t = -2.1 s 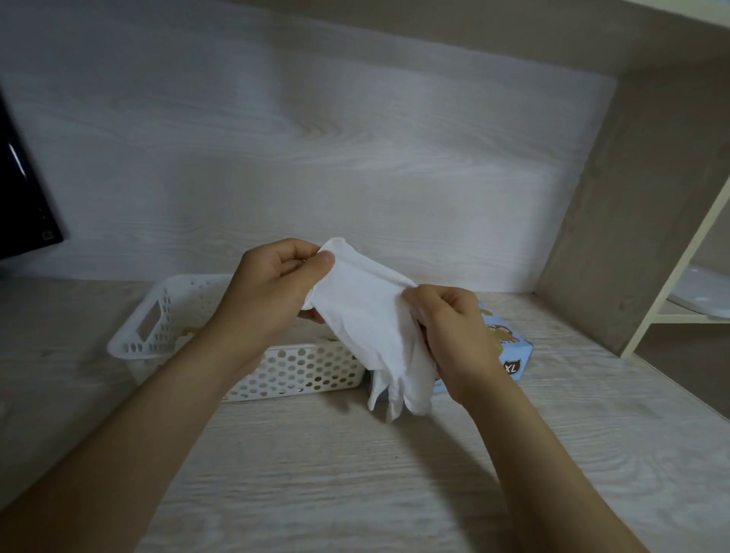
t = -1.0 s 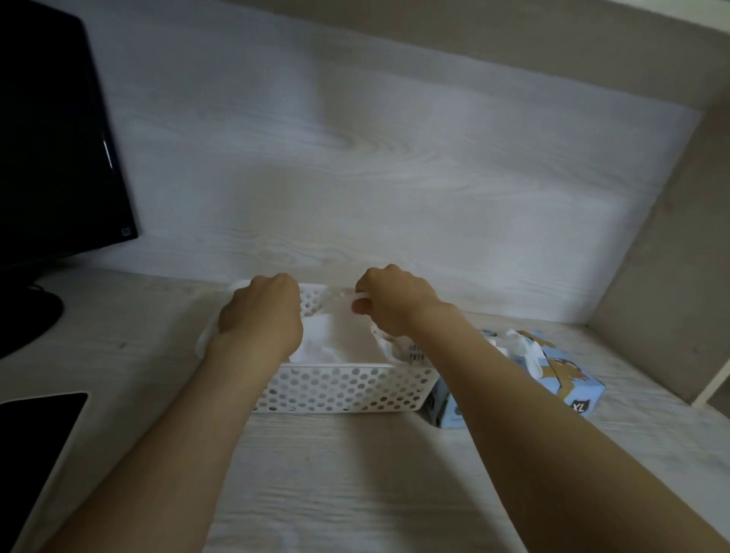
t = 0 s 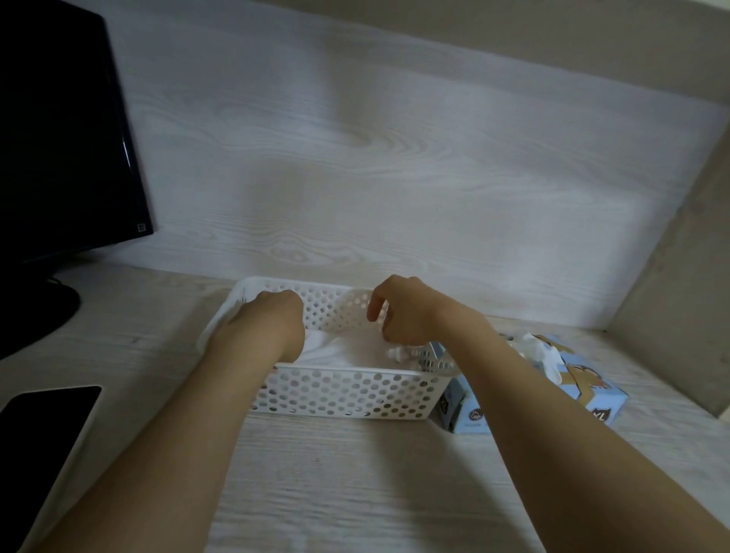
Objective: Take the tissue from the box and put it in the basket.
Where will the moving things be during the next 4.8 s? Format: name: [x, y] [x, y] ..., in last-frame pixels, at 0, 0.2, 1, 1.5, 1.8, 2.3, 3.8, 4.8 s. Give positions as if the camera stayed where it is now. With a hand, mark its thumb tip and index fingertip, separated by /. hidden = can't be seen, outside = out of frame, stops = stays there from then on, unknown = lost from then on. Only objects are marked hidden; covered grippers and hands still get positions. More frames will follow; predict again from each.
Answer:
white disposable glove: [346, 349] [340, 350] [417, 369] [417, 369] [417, 369] [417, 369] [417, 369] hidden
white disposable glove: hidden hidden hidden [544, 369] [533, 363] [564, 355] [583, 391] [494, 366]
light blue XL glove box: [552, 384] [552, 384] [552, 384] [552, 384] [552, 384] [507, 387] [553, 397] [553, 397]
left hand: [286, 328]/[286, 328] [273, 334]/[275, 333] [397, 287]/[392, 294] [503, 381]/[470, 368] [498, 399]/[475, 361] [494, 403]/[478, 359] [457, 329]/[468, 325] [384, 266]/[391, 265]
right hand: [395, 326]/[370, 319] [389, 328]/[372, 332] [435, 294]/[427, 289] [513, 348]/[507, 354] [508, 350]/[501, 350] [560, 313]/[551, 315] [481, 329]/[476, 305] [473, 329]/[469, 345]

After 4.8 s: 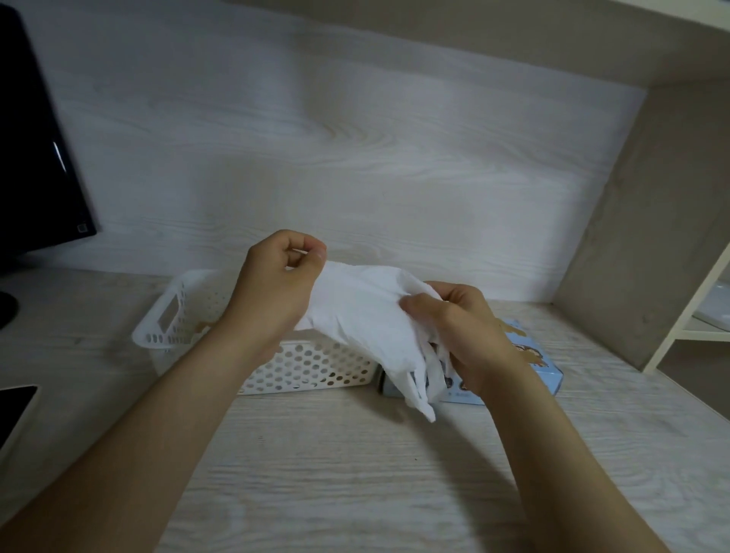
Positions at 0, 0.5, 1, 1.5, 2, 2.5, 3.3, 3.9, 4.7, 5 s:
white disposable glove: [371, 319] [307, 294] [257, 316] [257, 319] [273, 315] [265, 314] [321, 326] stops
light blue XL glove box: [490, 367] [490, 367] [490, 367] [490, 367] [490, 367] [490, 367] [490, 367] [469, 366] [473, 355] [465, 364]
left hand: [318, 249]/[324, 248] [242, 273]/[270, 271] [225, 309]/[224, 308] [219, 314]/[225, 314] [275, 345]/[251, 332] [277, 341]/[260, 335] [330, 273]/[325, 278] [396, 354]/[410, 343] [412, 367]/[415, 351] [440, 382]/[418, 337]
right hand: [407, 304]/[404, 319] [359, 277]/[371, 278] [323, 306]/[330, 311] [305, 328]/[318, 313] [332, 325]/[338, 328] [284, 344]/[297, 336] [361, 280]/[355, 270] [454, 323]/[436, 320] [446, 311]/[441, 312] [445, 320]/[437, 324]

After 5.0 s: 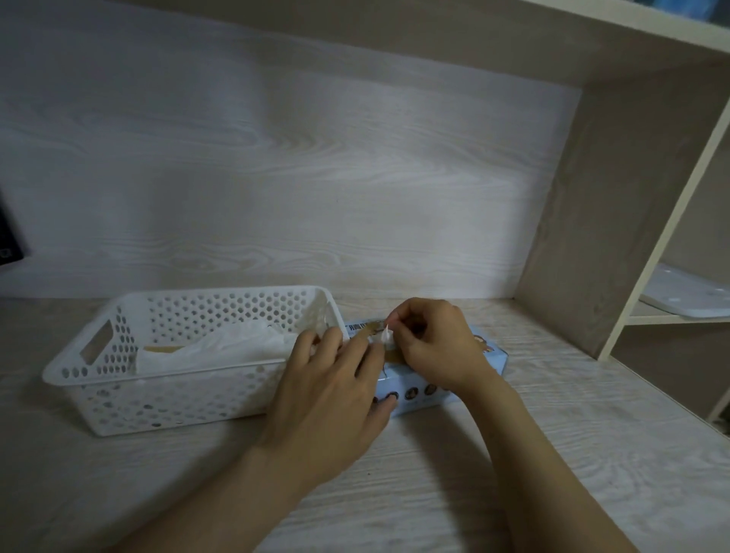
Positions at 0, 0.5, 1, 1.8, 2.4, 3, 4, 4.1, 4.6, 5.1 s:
white disposable glove: [384, 337] [399, 322] [408, 317] [379, 312] [409, 310] [234, 281] [157, 221] [183, 233] [185, 266] [182, 324]
left hand: [391, 390]/[369, 344] [388, 374]/[365, 346] [380, 377]/[384, 346] [371, 376]/[381, 359] [357, 340]/[351, 343] [270, 256]/[258, 277] [258, 210]/[269, 218] [248, 211]/[259, 218] [227, 249]/[224, 246] [174, 328]/[186, 329]
right hand: [398, 324]/[389, 329] [423, 287]/[410, 287] [441, 284]/[431, 275] [404, 288]/[404, 319] [431, 301]/[411, 287] [331, 291]/[314, 280] [267, 247]/[289, 257] [268, 245]/[291, 271] [276, 271]/[296, 290] [280, 306]/[257, 311]

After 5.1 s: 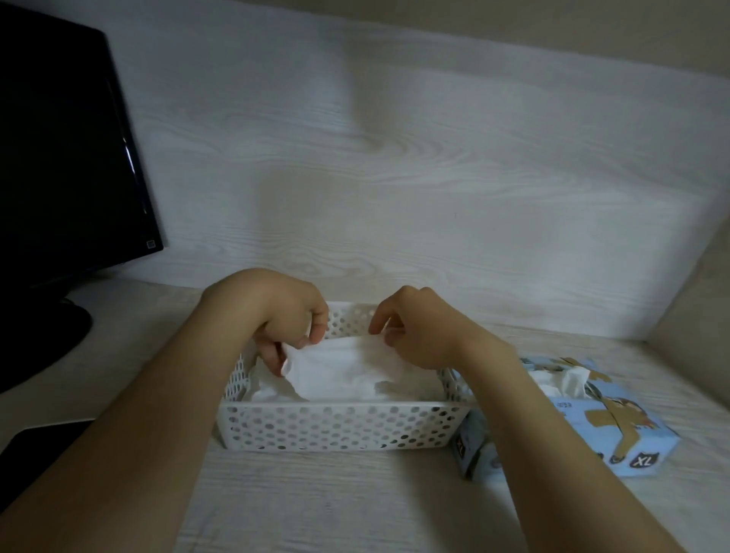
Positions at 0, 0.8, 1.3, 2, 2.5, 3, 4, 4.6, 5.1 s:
white disposable glove: [348, 367] [358, 372] [407, 411] stops
white disposable glove: hidden hidden hidden hidden hidden [500, 370] [515, 363] [536, 345] [604, 355]
light blue XL glove box: [576, 418] [576, 418] [576, 418] [548, 435] [553, 437] [557, 430] [570, 434] [571, 433] [581, 439]
left hand: [296, 340]/[308, 344] [333, 398]/[345, 344] [410, 325]/[409, 328] [550, 441]/[490, 389] [546, 446]/[488, 411] [532, 434]/[476, 410] [533, 436]/[488, 413] [537, 439]/[486, 416] [541, 439]/[488, 419]
right hand: [396, 329]/[372, 331] [407, 375]/[375, 368] [459, 329]/[422, 329] [512, 385]/[518, 389] [511, 383]/[517, 389] [501, 343]/[506, 358] [512, 366]/[508, 365] [595, 308]/[589, 355] [623, 324]/[627, 335]

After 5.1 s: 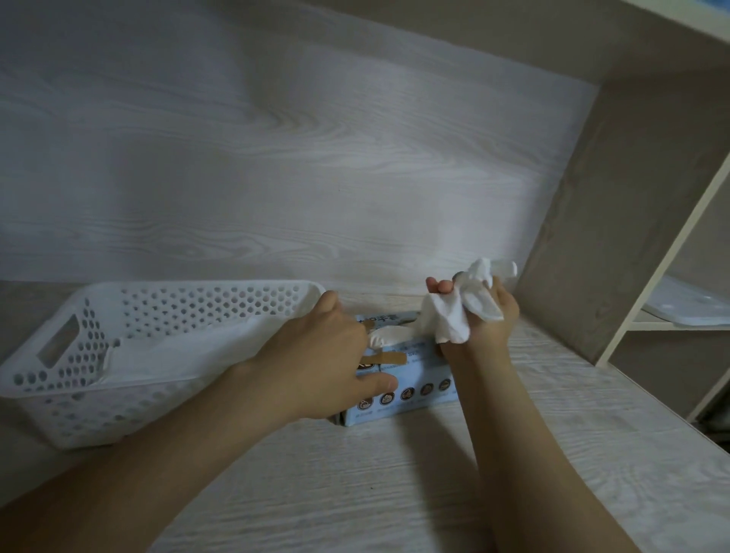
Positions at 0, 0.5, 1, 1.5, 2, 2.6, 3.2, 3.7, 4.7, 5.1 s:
white disposable glove: [459, 306] [412, 274] [360, 301] [366, 319] [260, 348] [133, 338] [215, 370] stops
white disposable glove: hidden hidden hidden hidden hidden hidden hidden hidden [383, 340] [390, 326]
light blue XL glove box: [411, 369] [402, 372] [402, 372] [402, 372] [402, 372] [402, 372] [402, 372] [402, 372] [417, 386] [420, 383]
left hand: [398, 381]/[357, 373] [383, 278]/[370, 269] [348, 260]/[350, 255] [355, 268]/[355, 273] [252, 249]/[245, 280] [184, 291]/[155, 287] [108, 326]/[140, 318] [252, 297]/[244, 323] [379, 387]/[361, 350] [375, 383]/[362, 350]
right hand: [467, 276]/[470, 286] [419, 287]/[422, 279] [401, 294]/[392, 259] [382, 303]/[392, 303] [338, 295]/[341, 319] [261, 289]/[285, 295] [236, 311]/[261, 295] [317, 289]/[294, 287] [394, 319]/[392, 327] [414, 292]/[412, 300]

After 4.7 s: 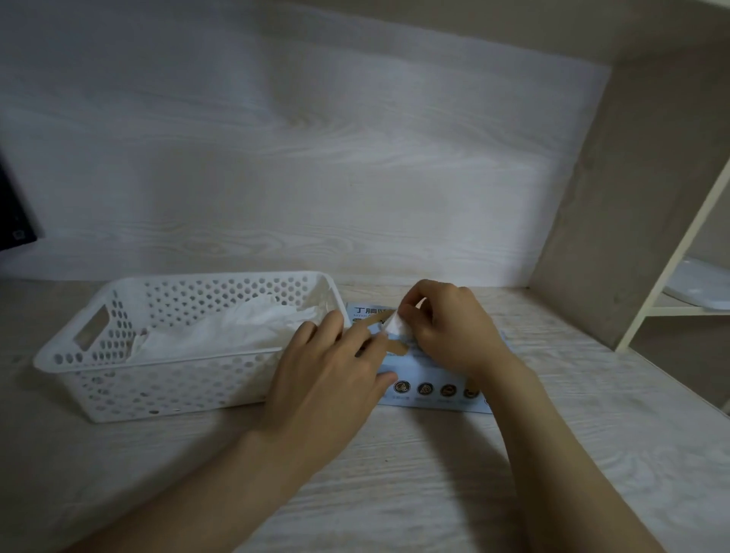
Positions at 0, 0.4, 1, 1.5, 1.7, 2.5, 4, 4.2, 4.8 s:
white disposable glove: [395, 325] [402, 312] [402, 313] [421, 303] [413, 296] [450, 272] [301, 316] [300, 314] [270, 314]
left hand: [391, 367]/[373, 334] [387, 363]/[374, 334] [391, 366]/[388, 348] [397, 371]/[391, 357] [400, 365]/[388, 359] [371, 380]/[386, 352] [265, 252]/[264, 279] [255, 238]/[247, 271] [195, 280]/[189, 264]
right hand: [405, 305]/[403, 312] [423, 278]/[422, 286] [416, 281]/[409, 290] [462, 250]/[446, 269] [422, 298]/[434, 307] [478, 251]/[461, 241] [310, 272]/[327, 287] [325, 281]/[349, 287] [291, 273]/[305, 280]

